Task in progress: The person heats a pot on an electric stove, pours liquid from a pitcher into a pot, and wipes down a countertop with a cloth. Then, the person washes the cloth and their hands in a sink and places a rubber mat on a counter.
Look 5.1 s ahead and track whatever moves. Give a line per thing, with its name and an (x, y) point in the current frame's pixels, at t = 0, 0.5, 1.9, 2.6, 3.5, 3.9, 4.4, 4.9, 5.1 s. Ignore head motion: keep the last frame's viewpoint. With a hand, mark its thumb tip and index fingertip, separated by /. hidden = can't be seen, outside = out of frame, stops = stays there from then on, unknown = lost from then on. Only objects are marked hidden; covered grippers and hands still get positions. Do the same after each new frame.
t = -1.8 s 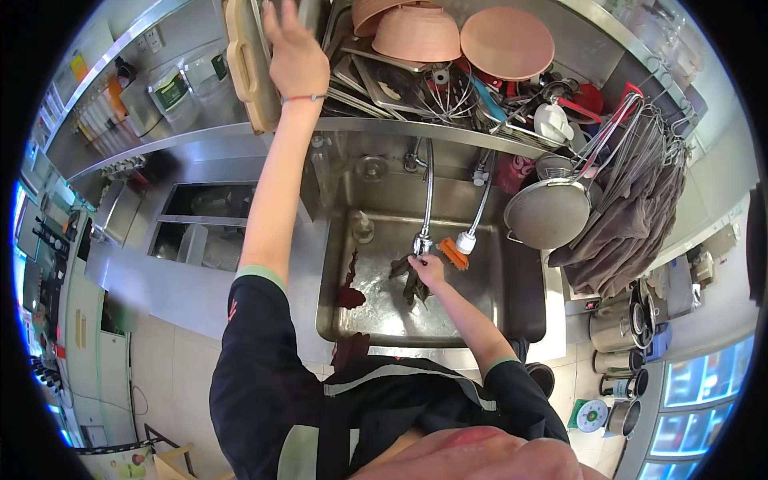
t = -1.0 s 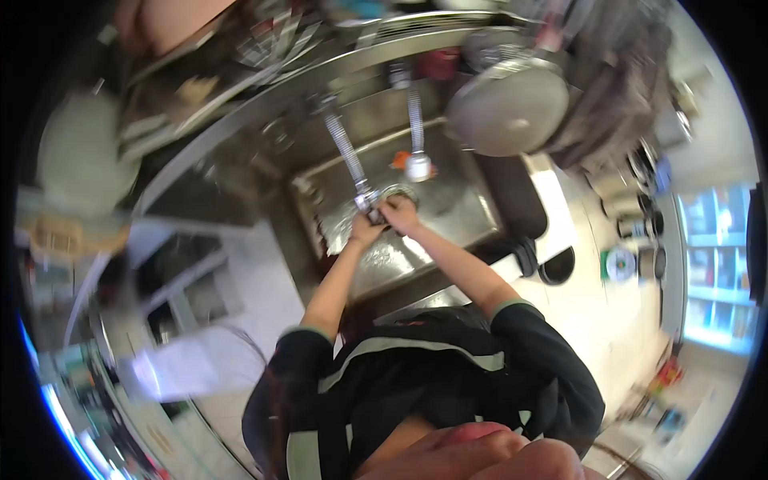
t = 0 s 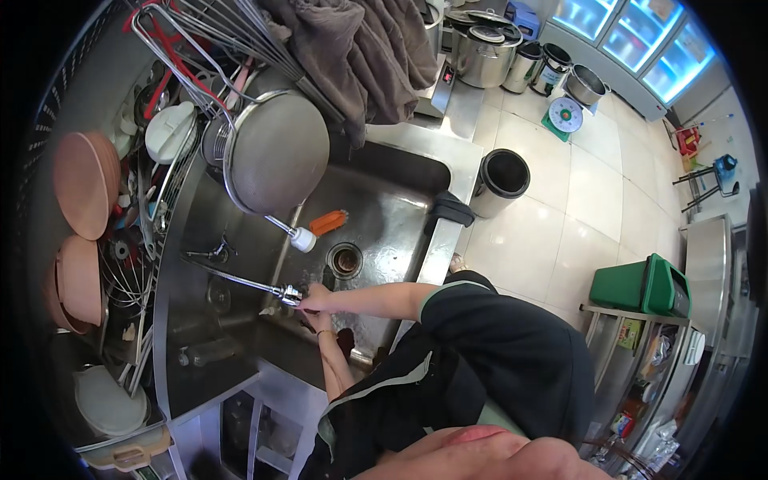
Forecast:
dark green cloth: (307, 312) (325, 287) (334, 299) (331, 301) (333, 261) (345, 235) (392, 239) (366, 255) (365, 253)
left hand: (327, 300)/(307, 296) (340, 294)/(327, 291) (214, 240)/(221, 238) (299, 314)/(306, 305) (373, 315)/(348, 303) (354, 268)/(323, 257) (397, 254)/(380, 237) (388, 279)/(364, 267) (359, 302)/(334, 290)
right hand: (296, 307)/(304, 300) (303, 291)/(302, 274) (301, 303)/(305, 296) (306, 322)/(310, 317) (306, 283)/(300, 270) (309, 241)/(301, 251) (379, 250)/(367, 240) (388, 192)/(380, 211) (378, 182)/(369, 196)

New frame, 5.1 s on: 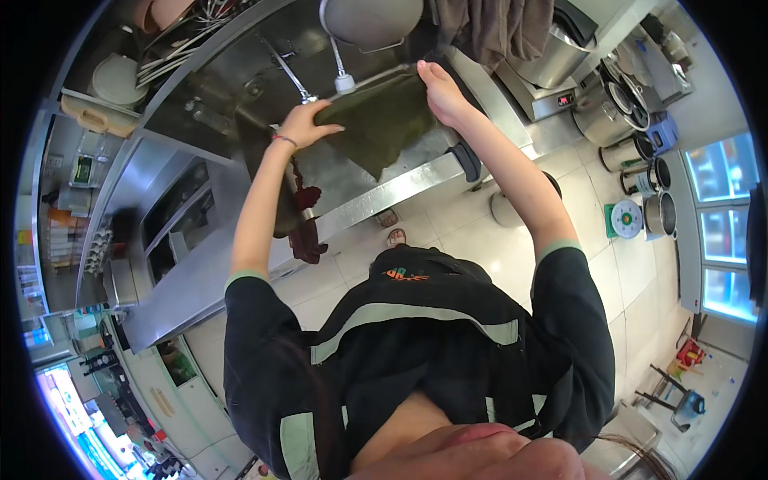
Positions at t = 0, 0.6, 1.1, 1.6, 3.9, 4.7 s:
dark green cloth: (378, 124) (392, 199) (392, 199) (392, 199) hidden hidden
black rubber mat: (574, 22) (574, 22) (574, 22) (574, 22) hidden (673, 407)
left hand: (338, 130)/(331, 111) (454, 246)/(449, 234) (535, 237)/(531, 256) (626, 212)/(625, 228) unknown
right hand: (421, 63)/(409, 70) (526, 300)/(521, 300) (588, 306)/(585, 304) (625, 280)/(619, 284) (659, 249)/(652, 248) (638, 402)/(639, 392)

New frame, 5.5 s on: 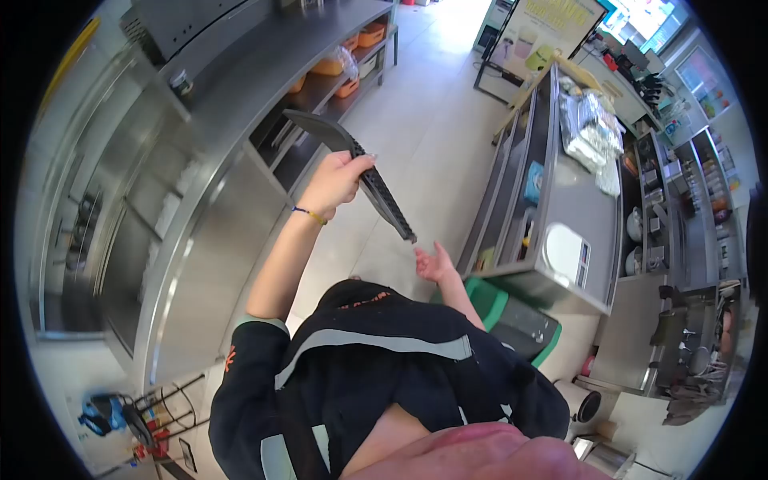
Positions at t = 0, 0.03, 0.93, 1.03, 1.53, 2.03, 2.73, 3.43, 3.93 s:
black rubber mat: (356, 168) (350, 140) outside outside (337, 18) (344, 12) (336, 32) (334, 20) (334, 20)
left hand: (373, 156)/(365, 170) (373, 136)/(365, 149) outside outside (310, 28)/(304, 35) (323, 2)/(319, 7) outside (385, 27)/(387, 23) (391, 157)/(398, 159)
right hand: (432, 242)/(413, 249) (427, 231)/(407, 240) (388, 2)/(390, 2) outside (374, 21)/(376, 25) (391, 32)/(391, 35) (423, 117)/(423, 129) (344, 113)/(345, 119) (328, 181)/(329, 186)

